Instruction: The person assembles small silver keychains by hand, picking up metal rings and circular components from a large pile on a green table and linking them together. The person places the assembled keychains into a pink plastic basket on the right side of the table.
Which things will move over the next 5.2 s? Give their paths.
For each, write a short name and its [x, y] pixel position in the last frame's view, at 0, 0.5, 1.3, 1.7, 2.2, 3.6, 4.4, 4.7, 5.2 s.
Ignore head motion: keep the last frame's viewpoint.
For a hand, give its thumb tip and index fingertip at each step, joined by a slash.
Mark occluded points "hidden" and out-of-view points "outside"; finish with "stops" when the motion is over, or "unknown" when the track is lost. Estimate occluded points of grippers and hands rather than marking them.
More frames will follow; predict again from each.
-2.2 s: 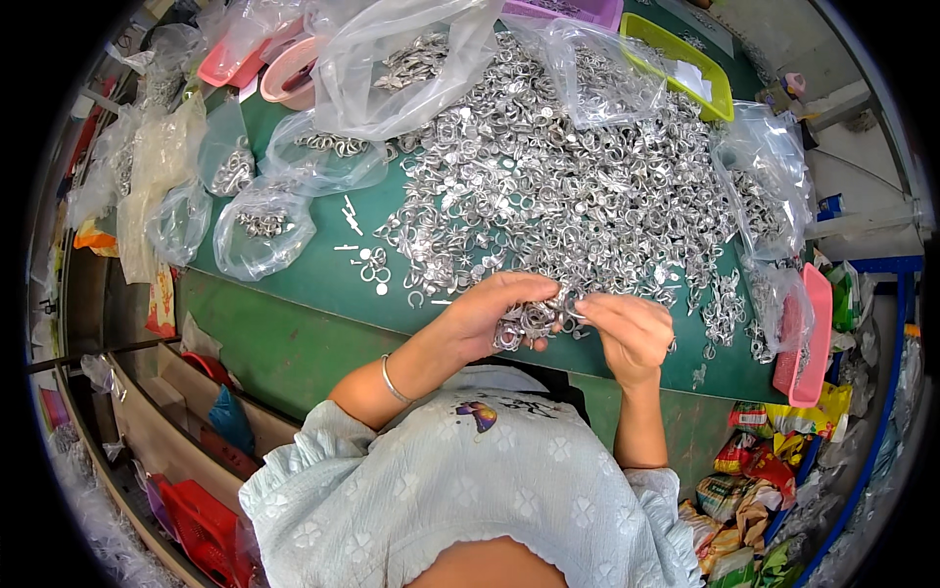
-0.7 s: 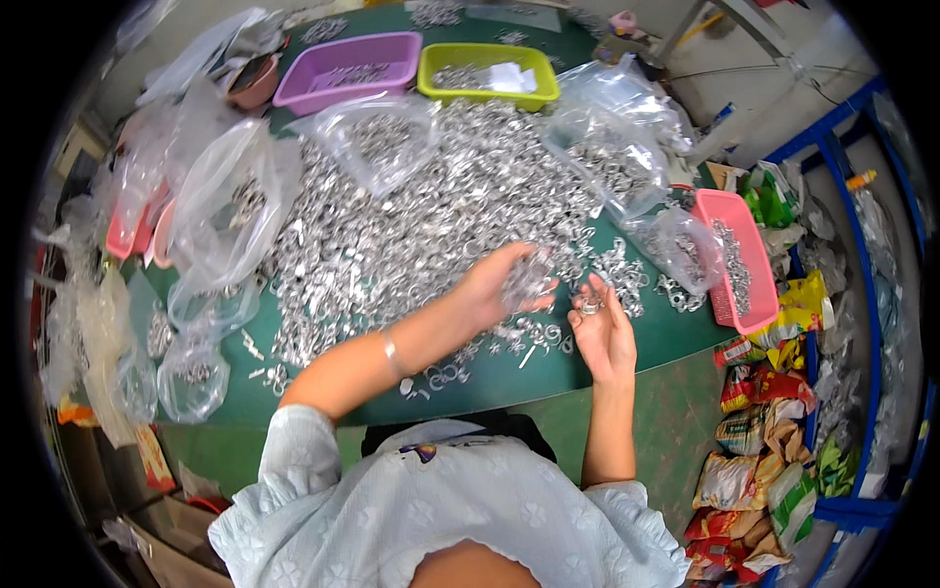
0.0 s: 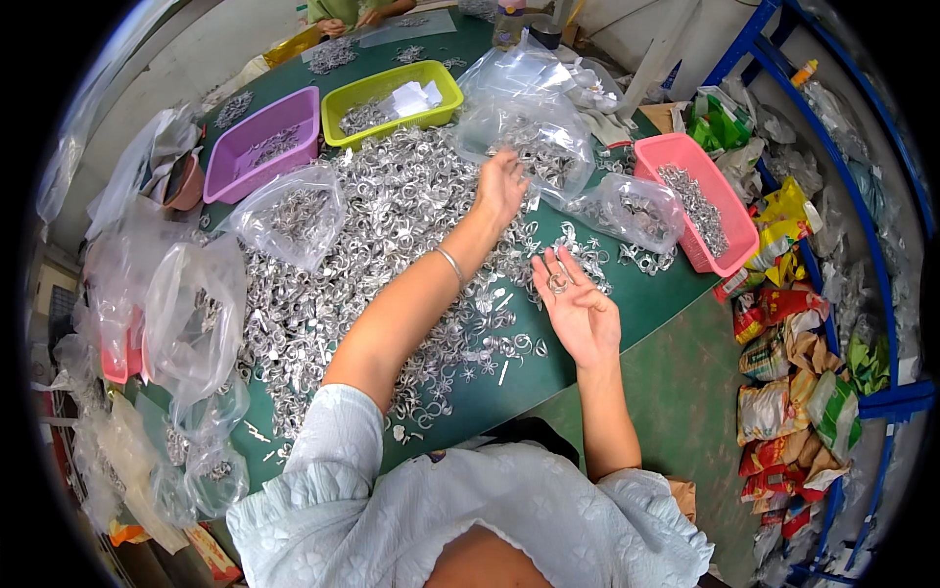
left hand: [514, 151]/[507, 145] [510, 292]/[522, 285] [435, 381]/[445, 369] [440, 387]/[445, 369] [428, 408]/[424, 379] [398, 416]/[388, 401] [403, 441]/[424, 434] [417, 457]/[432, 446] [409, 458]/[421, 442]
right hand: [579, 294]/[560, 251] [617, 278]/[617, 264] [650, 207]/[654, 186] [599, 272]/[609, 243] [529, 329]/[529, 297] [454, 366]/[439, 358] [415, 437]/[413, 429] [395, 403]/[394, 396] [398, 401]/[391, 391]

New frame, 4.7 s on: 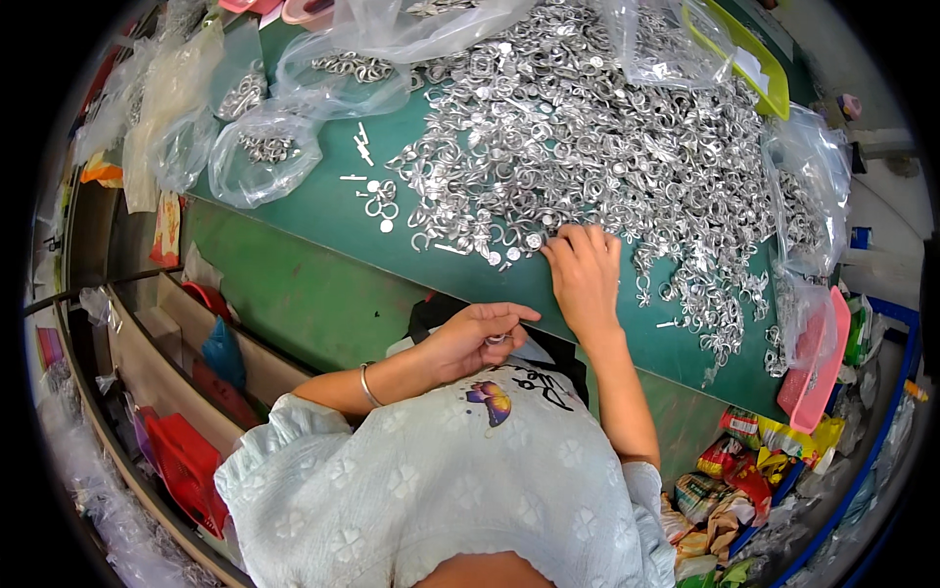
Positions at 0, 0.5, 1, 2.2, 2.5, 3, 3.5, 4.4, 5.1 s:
small bunch of silver rings: [495, 337] [493, 330] [486, 315] [466, 318] [462, 319] [458, 323] [454, 314] hidden [468, 305]
left hand: [517, 318]/[536, 320] [511, 312]/[532, 307] [491, 285]/[517, 292] [482, 297]/[505, 299] [474, 295]/[495, 285] [472, 297]/[491, 276] [473, 289]/[492, 263] [461, 285]/[486, 276] [482, 290]/[504, 269]
right hand: [548, 252]/[556, 246] [550, 253]/[557, 239] [517, 290]/[520, 275] [476, 242]/[474, 208] [567, 215]/[571, 193] [529, 208]/[531, 192] [603, 201]/[599, 182] [523, 236]/[529, 228] [579, 231]/[591, 205]

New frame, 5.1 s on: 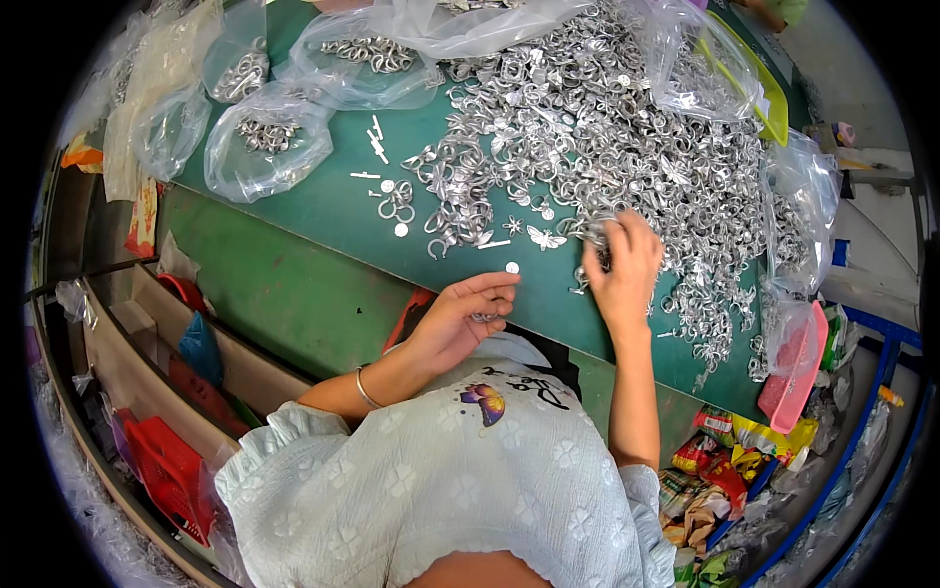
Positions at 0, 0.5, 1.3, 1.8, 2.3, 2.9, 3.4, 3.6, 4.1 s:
small bunch of silver rings: [483, 315] [484, 312] [489, 314] [496, 315] [520, 261] [536, 269] [529, 247] [521, 240] [515, 288]
tangled silver rings: hidden hidden hidden hidden [571, 260] [591, 264] [588, 260] [609, 240] hidden
left hand: [498, 300]/[520, 280] [501, 297]/[524, 284] [511, 293]/[528, 282] [519, 294]/[536, 281] [553, 257]/[563, 242] [568, 261]/[570, 254] [561, 239]/[568, 237] [557, 243]/[564, 234] [519, 263]/[544, 266]
right hand: [592, 245]/[607, 220] [639, 225]/[673, 204] [594, 220]/[606, 206] [587, 235]/[594, 228] [583, 250]/[576, 243] [593, 255]/[586, 246] [605, 250]/[599, 247] [621, 240]/[615, 236] [561, 223]/[570, 216]

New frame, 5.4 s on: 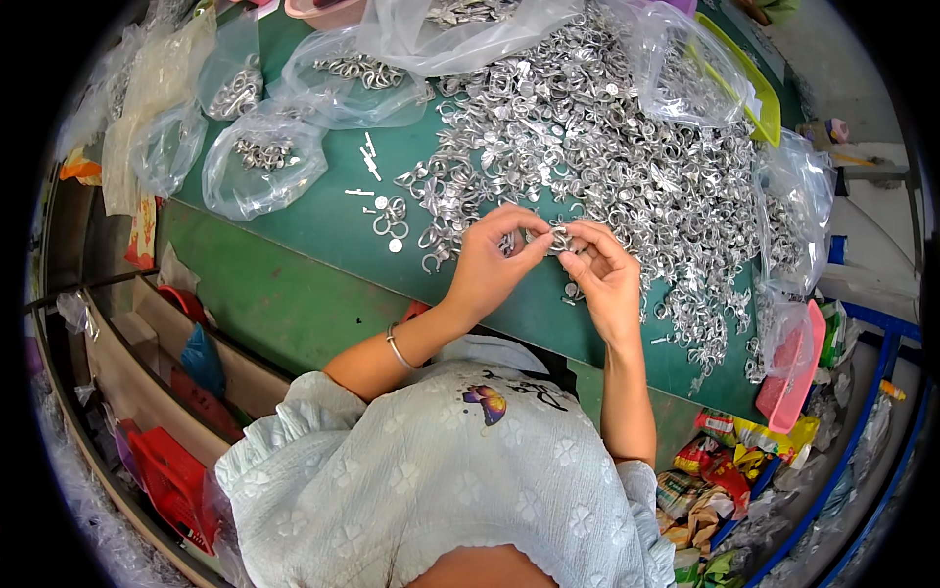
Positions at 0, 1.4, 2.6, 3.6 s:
small bunch of silver rings: [510, 243] [471, 259] hidden hidden
left hand: [548, 239]/[548, 229] [468, 234]/[486, 218] [182, 160]/[170, 143] [428, 278]/[420, 253]
right hand: [566, 249]/[566, 238] [553, 262]/[555, 245] [718, 279]/[724, 268] [825, 167]/[843, 173]

